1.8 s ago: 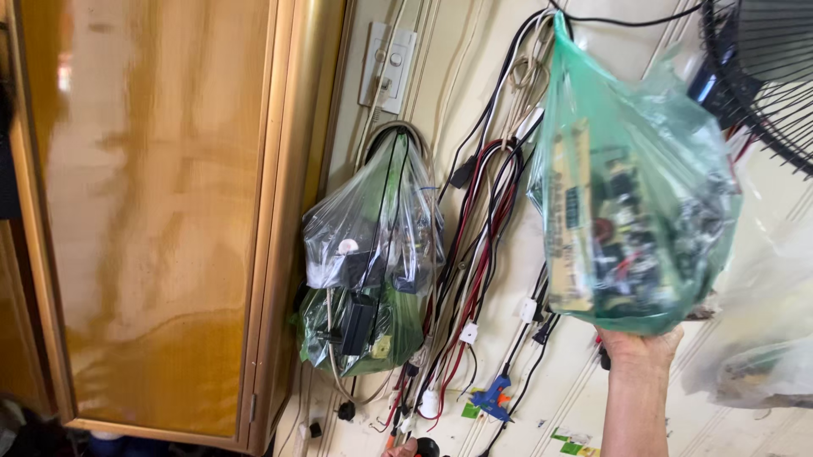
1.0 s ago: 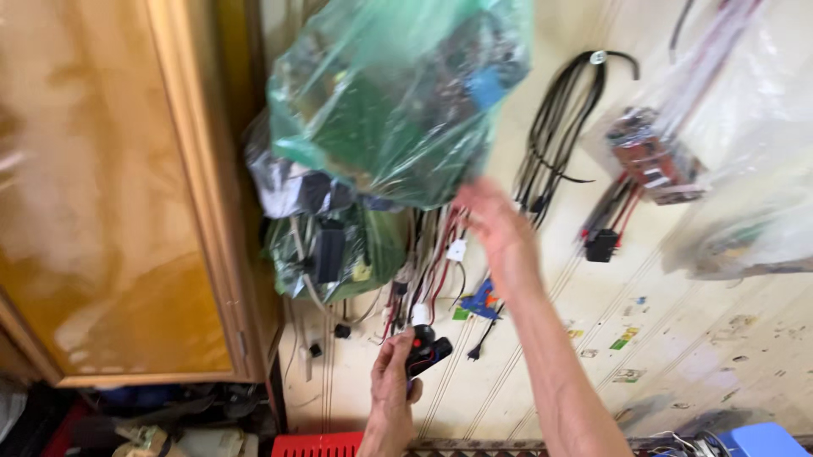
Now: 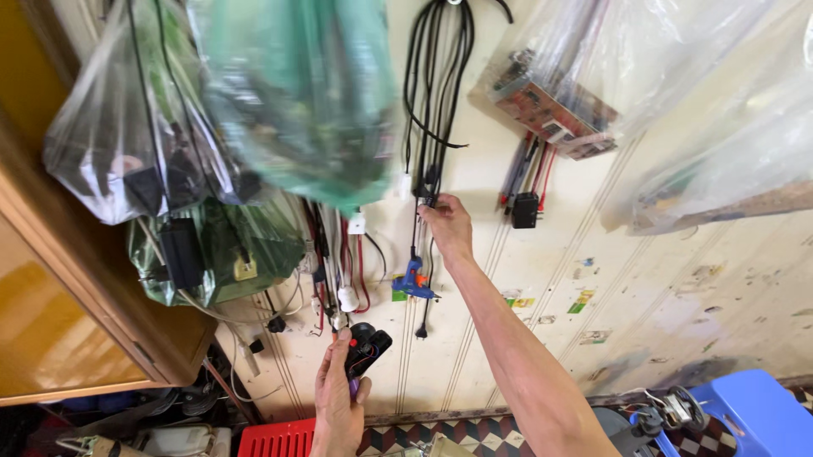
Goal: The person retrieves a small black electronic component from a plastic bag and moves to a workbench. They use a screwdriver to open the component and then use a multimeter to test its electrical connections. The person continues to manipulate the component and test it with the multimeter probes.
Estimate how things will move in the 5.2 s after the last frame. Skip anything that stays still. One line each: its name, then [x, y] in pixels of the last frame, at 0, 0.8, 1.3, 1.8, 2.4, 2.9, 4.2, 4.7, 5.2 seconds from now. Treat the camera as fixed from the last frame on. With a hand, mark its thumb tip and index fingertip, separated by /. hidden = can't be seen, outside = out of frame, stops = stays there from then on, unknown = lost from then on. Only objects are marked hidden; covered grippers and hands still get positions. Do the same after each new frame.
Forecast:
small black lamp unit with red button: [366, 348] [395, 344] [370, 391] outside outside [172, 440] [159, 431] [155, 430] [173, 417]
purple cylindrical battery: [354, 386] [382, 380] hidden hidden hidden hidden hidden hidden hidden
clear plastic bag of dark parts: [140, 133] [140, 133] [140, 133] [140, 133] [140, 133] [140, 133] [156, 138] [223, 98] [244, 126]
green plastic bag of small parts: [216, 251] [216, 251] [216, 251] [216, 251] [216, 251] [216, 251] [209, 271] [266, 231] [271, 231]
black power adapter with cord: [183, 253] [183, 253] [183, 253] [183, 253] [183, 253] [152, 253] hidden [307, 191] [320, 187]
left hand: [345, 333]/[345, 343] [374, 330]/[373, 342] [351, 381]/[354, 390] outside [164, 456]/outside [142, 433]/[159, 436] [129, 420]/[146, 432] [129, 416]/[143, 432] [146, 408]/[159, 423]
right hand: [422, 210]/[435, 198] [520, 225]/[546, 221] [459, 277]/[459, 269] [340, 292]/[342, 269] [318, 273]/[340, 297] [123, 257]/[170, 233] [127, 242]/[165, 234] [225, 217]/[242, 216] [240, 219]/[254, 217]

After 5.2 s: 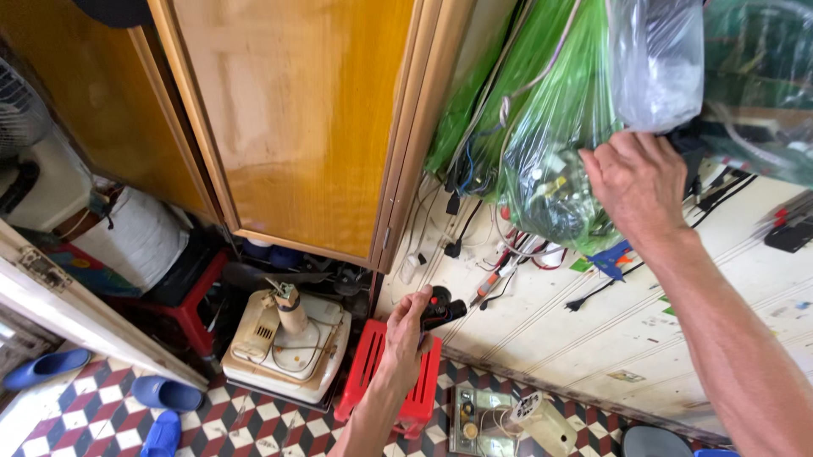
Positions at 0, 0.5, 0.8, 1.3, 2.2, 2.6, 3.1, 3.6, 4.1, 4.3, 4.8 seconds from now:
small black lamp unit with red button: [441, 307] [459, 308] [464, 251] [468, 246] [457, 292] [481, 292] [484, 286] [469, 288] [460, 278] [448, 269] [439, 255]
clear plastic bag of dark parts: [656, 63] [651, 62] [646, 59] [584, 57] [526, 50] stops
green plastic bag of small parts: [556, 171] [557, 169] [554, 177] [526, 193] [480, 170] stops
black power adapter with cord: [689, 150] [692, 150] [689, 160] [626, 170] [533, 171] stops
left hand: [424, 292]/[423, 307] [443, 289]/[443, 305] [449, 236]/[447, 252] [450, 228]/[448, 241] [433, 270]/[434, 289] [458, 272]/[457, 283] [460, 267]/[464, 285] [448, 271]/[452, 272] [440, 255]/[449, 251] [437, 250]/[445, 245] [428, 243]/[434, 239]
right hand: [582, 155]/[603, 159] [603, 160]/[612, 170] [598, 162]/[609, 171] [546, 181]/[557, 177] [571, 90]/[581, 69] [599, 34]/[595, 31] [621, 38]/[596, 60] [593, 78]/[610, 50] outside outside outside

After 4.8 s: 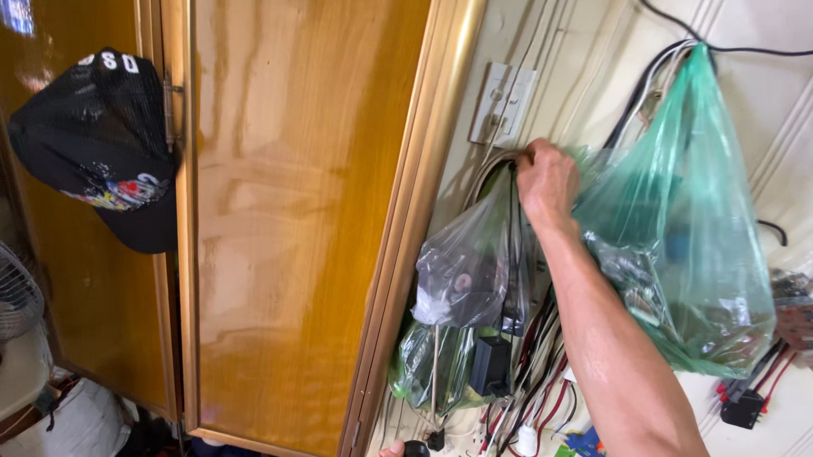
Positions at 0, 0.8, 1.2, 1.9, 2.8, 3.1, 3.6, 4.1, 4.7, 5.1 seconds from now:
small black lamp unit with red button: [415, 451] outside outside outside hidden hidden hidden hidden hidden hidden
left hand: [402, 436]/[409, 430] outside outside outside unknown
right hand: [522, 157]/[529, 154] outside/[519, 450] outside outside unknown

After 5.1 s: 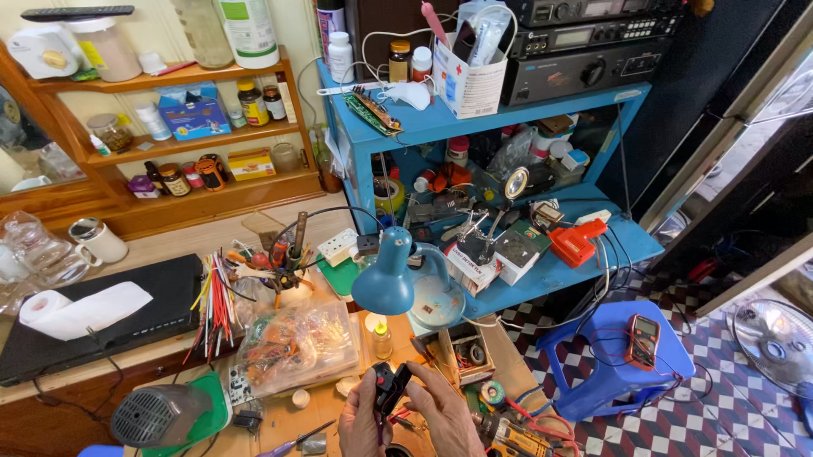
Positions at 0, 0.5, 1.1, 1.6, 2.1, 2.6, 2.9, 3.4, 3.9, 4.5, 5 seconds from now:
small black lamp unit with red button: [390, 387] [396, 384] [388, 385] outside outside outside stops
purple cylindrical battery: hidden hidden [357, 411] outside outside outside outside outside outside outside outside
left hand: [367, 376]/[378, 382] [379, 374]/[386, 379] [365, 385]/[379, 381] outside outside outside outside outside outside outside outside
right hand: [415, 380]/[412, 366] [414, 395]/[417, 365] [404, 388]/[407, 363] [397, 413]/[399, 396] outside outside outside outside outside outside outside

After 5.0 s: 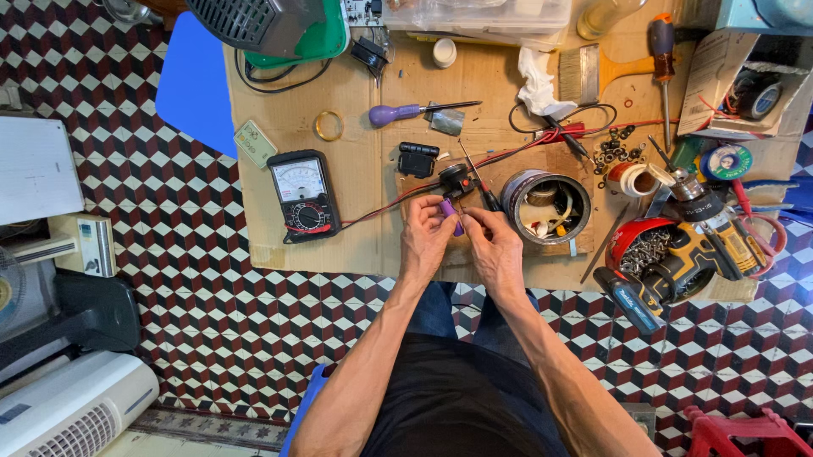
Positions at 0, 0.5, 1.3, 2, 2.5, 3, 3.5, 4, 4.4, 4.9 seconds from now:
small black lamp unit with red button: [457, 182] [461, 188] [461, 189] [465, 190] [467, 190] [445, 197] [460, 214] [471, 224] [488, 223] [492, 227]
purple cylindrical battery: [451, 216] [452, 219] [449, 222] [450, 223] [450, 225] [451, 227] [469, 217] [494, 204] [509, 201] hidden
left hand: [455, 217]/[439, 199] [456, 224]/[444, 202] [455, 227]/[447, 204] [446, 217]/[436, 199] [478, 201]/[457, 165] [453, 207]/[435, 188] [465, 241]/[444, 204] [471, 254]/[453, 203] [488, 254]/[478, 208] [496, 260]/[484, 211]
right hand: [467, 219]/[468, 211] [461, 211]/[465, 213] [462, 217]/[465, 211] [482, 238]/[486, 228] [482, 230]/[485, 215] [463, 218]/[469, 195] [491, 218]/[470, 198] [496, 237]/[490, 204] [518, 223]/[503, 202] [520, 224]/[503, 210]

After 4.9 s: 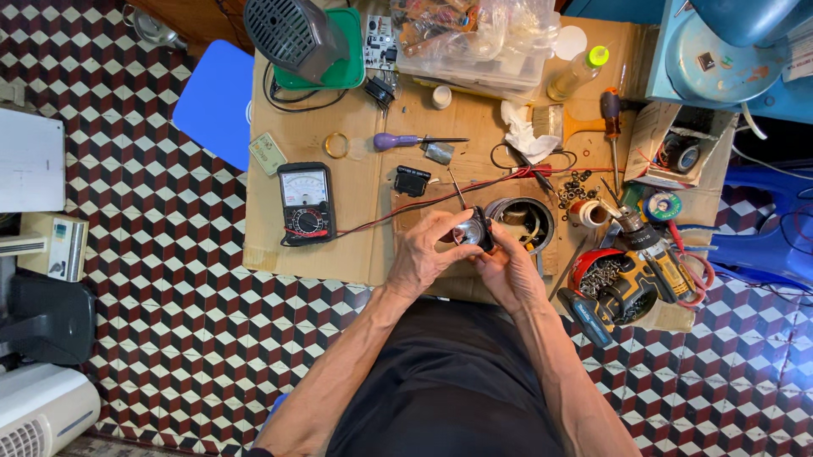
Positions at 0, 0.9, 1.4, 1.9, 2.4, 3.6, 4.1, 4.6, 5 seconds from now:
small black lamp unit with red button: [474, 231] [477, 229] [472, 226] [452, 218] [428, 213] [565, 93] [565, 76] [556, 79] [560, 85]
purple cylindrical battery: hidden hidden hidden [479, 206] [449, 210] [640, 106] [620, 105] [609, 107] [609, 106]
left hand: [477, 252]/[470, 210] [484, 251]/[476, 209] [476, 247]/[466, 208] [444, 229]/[432, 202] [418, 210]/[423, 193] [555, 72]/[564, 80] [562, 52]/[564, 62] [549, 58]/[554, 63] [553, 65]/[559, 71]
right hand: [498, 228]/[484, 218] [503, 227]/[489, 219] [497, 224]/[484, 214] [458, 233]/[468, 215] [462, 237]/[461, 222] [629, 105]/[625, 92] [640, 87]/[625, 80] [605, 115]/[610, 95] [596, 117]/[606, 97]

